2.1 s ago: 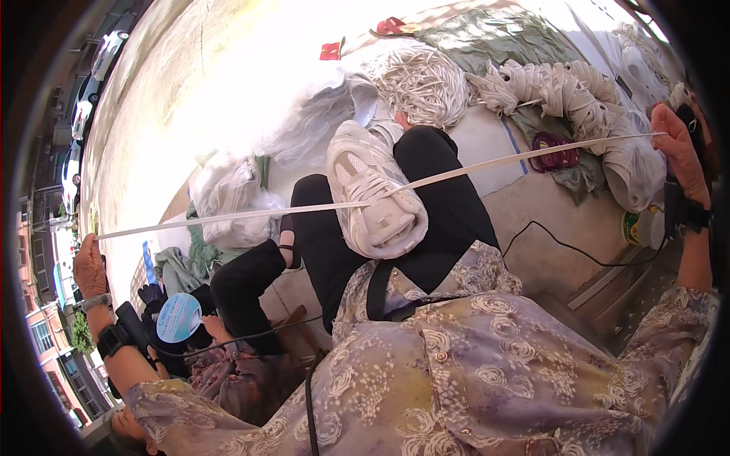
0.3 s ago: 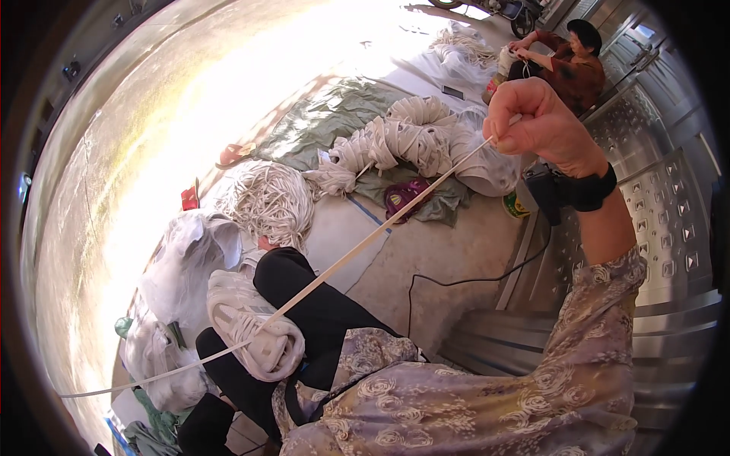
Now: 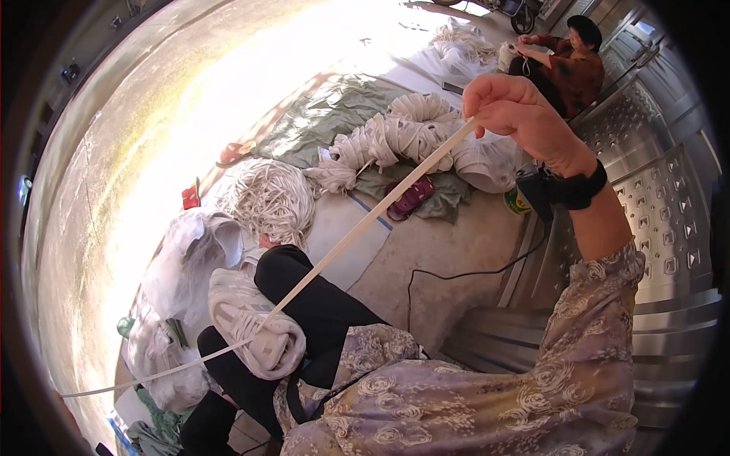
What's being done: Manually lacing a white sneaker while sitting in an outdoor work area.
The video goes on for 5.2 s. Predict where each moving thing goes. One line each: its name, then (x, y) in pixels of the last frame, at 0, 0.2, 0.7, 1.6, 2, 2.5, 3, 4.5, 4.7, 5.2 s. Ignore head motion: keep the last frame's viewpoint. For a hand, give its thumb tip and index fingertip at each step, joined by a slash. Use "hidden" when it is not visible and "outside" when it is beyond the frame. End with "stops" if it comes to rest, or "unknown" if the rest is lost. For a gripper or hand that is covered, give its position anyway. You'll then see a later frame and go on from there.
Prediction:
white sneaker: (255, 325) (254, 325) (248, 338) (250, 331) (241, 321) (247, 320) (236, 331) (245, 327) stops
flat white shoelace: (254, 329) (253, 330) (247, 341) (251, 332) (246, 322) (250, 319) (235, 329) (245, 326) stops
right hand: (479, 110)/(464, 118) (489, 116)/(474, 121) (477, 139)/(471, 133) (298, 304)/(308, 312) (256, 300)/(258, 300) (268, 309)/(265, 307) (257, 317)/(255, 314) (270, 337)/(260, 337) (267, 337)/(254, 333) (265, 334)/(255, 331)

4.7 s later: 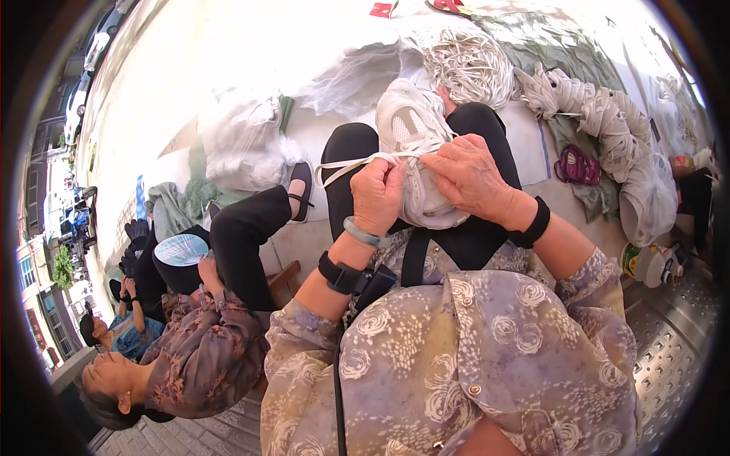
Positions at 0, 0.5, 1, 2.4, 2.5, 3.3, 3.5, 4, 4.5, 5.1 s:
left hand: (402, 165)/(398, 164) (412, 179)/(393, 175) (400, 194)/(395, 171) (393, 176)/(392, 169) (395, 176)/(394, 170) (403, 162)/(403, 166) (395, 154)/(397, 161) (408, 194)/(384, 143) (396, 191)/(387, 163) (428, 171)/(425, 161)
right hand: (438, 176)/(428, 163) (438, 172)/(430, 161) (412, 180)/(415, 177) (475, 188)/(480, 174) (464, 190)/(468, 172) (442, 209)/(450, 166) (442, 210)/(450, 165) (485, 198)/(491, 191) (463, 207)/(466, 174) (446, 188)/(449, 167)

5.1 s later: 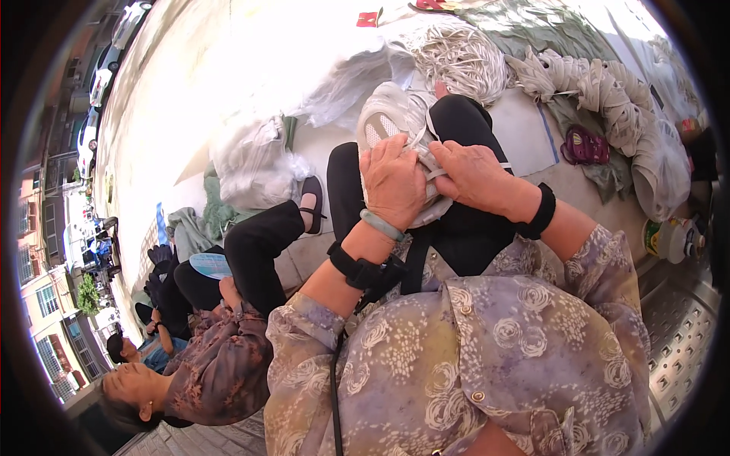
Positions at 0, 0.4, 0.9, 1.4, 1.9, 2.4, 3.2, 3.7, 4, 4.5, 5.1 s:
white sneaker: (401, 139) (403, 138) (402, 131) (417, 148) (410, 134) (409, 133) (412, 148) (405, 147) (397, 146) (394, 149) (401, 141)
flat white shoelace: (417, 141) (421, 145) (418, 128) (421, 147) (427, 128) (424, 128) (409, 154) (405, 148) (398, 149) (391, 152) (403, 147)
left hand: (418, 166)/(415, 157) (422, 165)/(417, 154) (418, 156)/(413, 143) (377, 176)/(376, 169) (427, 160)/(423, 149) (422, 157)/(413, 147) (342, 232)/(332, 229) (408, 181)/(393, 181) (418, 195)/(406, 190) (408, 196)/(404, 181) (408, 196)/(396, 192)
right hand: (438, 181)/(439, 160) (438, 167)/(436, 162) (434, 159)/(437, 154) (453, 159)/(452, 149) (438, 170)/(441, 164) (434, 174)/(436, 166) (442, 170)/(444, 165) (433, 142)/(427, 135) (429, 148)/(424, 143) (420, 154)/(416, 146) (425, 145)/(428, 141)

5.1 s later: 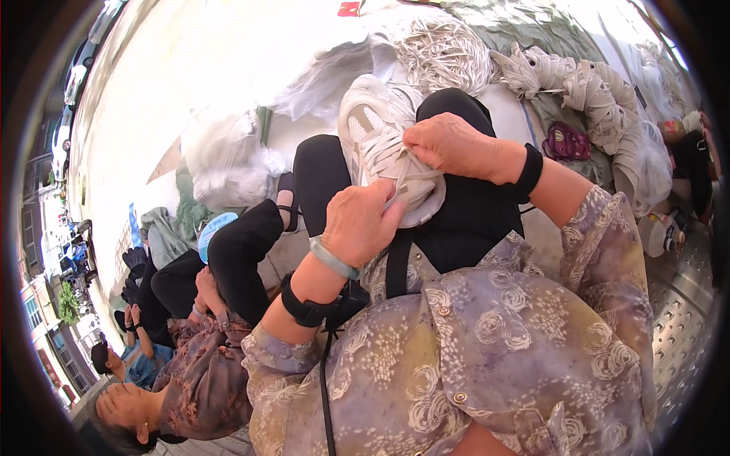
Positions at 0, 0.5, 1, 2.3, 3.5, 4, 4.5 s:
white sneaker: (388, 149) (386, 152) (384, 157) (374, 166) (377, 167) stops
flat white shoelace: (390, 155) (379, 161) (378, 164) (372, 171) (376, 167) stops
left hand: (397, 207)/(383, 202) (379, 214)/(377, 199) (376, 211)/(378, 191) (300, 273)/(296, 269) (341, 183)/(349, 189) (356, 202)/(362, 209) (350, 196)/(353, 198)
right hand: (412, 153)/(415, 148) (398, 165)/(400, 159) (397, 160)/(396, 149) (525, 144)/(525, 139) (407, 148)/(413, 159) (408, 156)/(410, 158) (413, 160)/(415, 163)

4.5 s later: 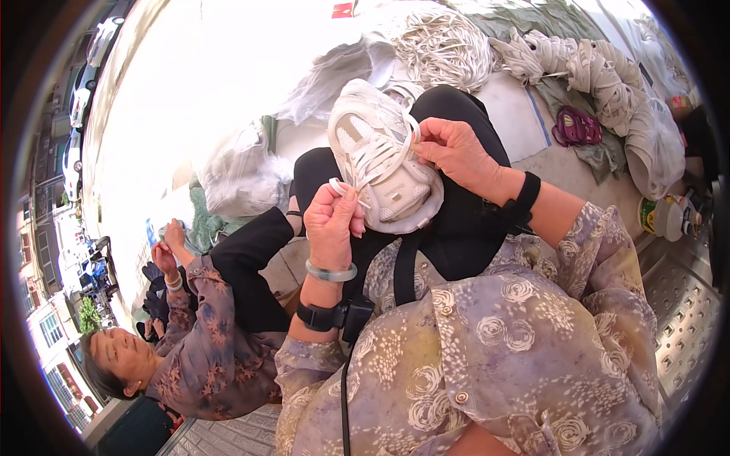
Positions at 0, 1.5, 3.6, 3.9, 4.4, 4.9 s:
left hand: (351, 190)/(354, 192) (356, 186)/(351, 177) (375, 199)/(359, 188) (363, 190)/(354, 190) (350, 174)/(338, 188) (333, 156)/(346, 174)
right hand: (414, 148)/(416, 152) (423, 155)/(433, 160) (530, 143)/(539, 146) (538, 180)/(546, 181) (478, 164)/(481, 159) (432, 188)/(422, 166)

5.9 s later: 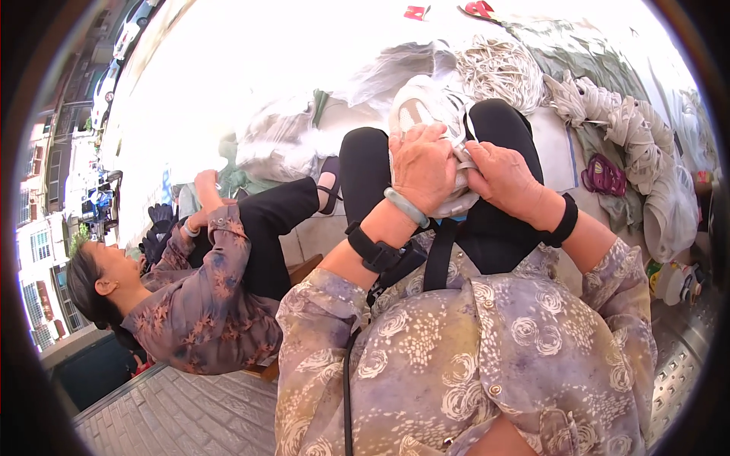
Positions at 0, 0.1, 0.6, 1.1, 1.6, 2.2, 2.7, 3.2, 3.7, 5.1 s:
white sneaker: (431, 137) (431, 135) (429, 139) (435, 150) (445, 150) (445, 151) (431, 156) stops
flat white shoelace: (454, 137) (455, 136) (459, 143) (446, 147) (448, 148) (449, 157) (425, 172) (435, 173) stops
left hand: (452, 157)/(447, 151) (457, 158)/(450, 152) (455, 160)/(453, 153) (318, 266)/(313, 264) (415, 163)/(405, 164) (401, 183)/(391, 177) (383, 250)/(379, 253) (393, 290)/(401, 291) (409, 312)/(410, 314) (417, 359)/(413, 358)
right hand: (471, 172)/(471, 156) (473, 169)/(473, 159) (474, 167)/(459, 152) (476, 176)/(469, 157) (480, 138)/(475, 143) (504, 135)/(494, 143) (547, 132)/(543, 129) (562, 163)/(556, 164) (609, 206)/(603, 207) (588, 235)/(584, 236)

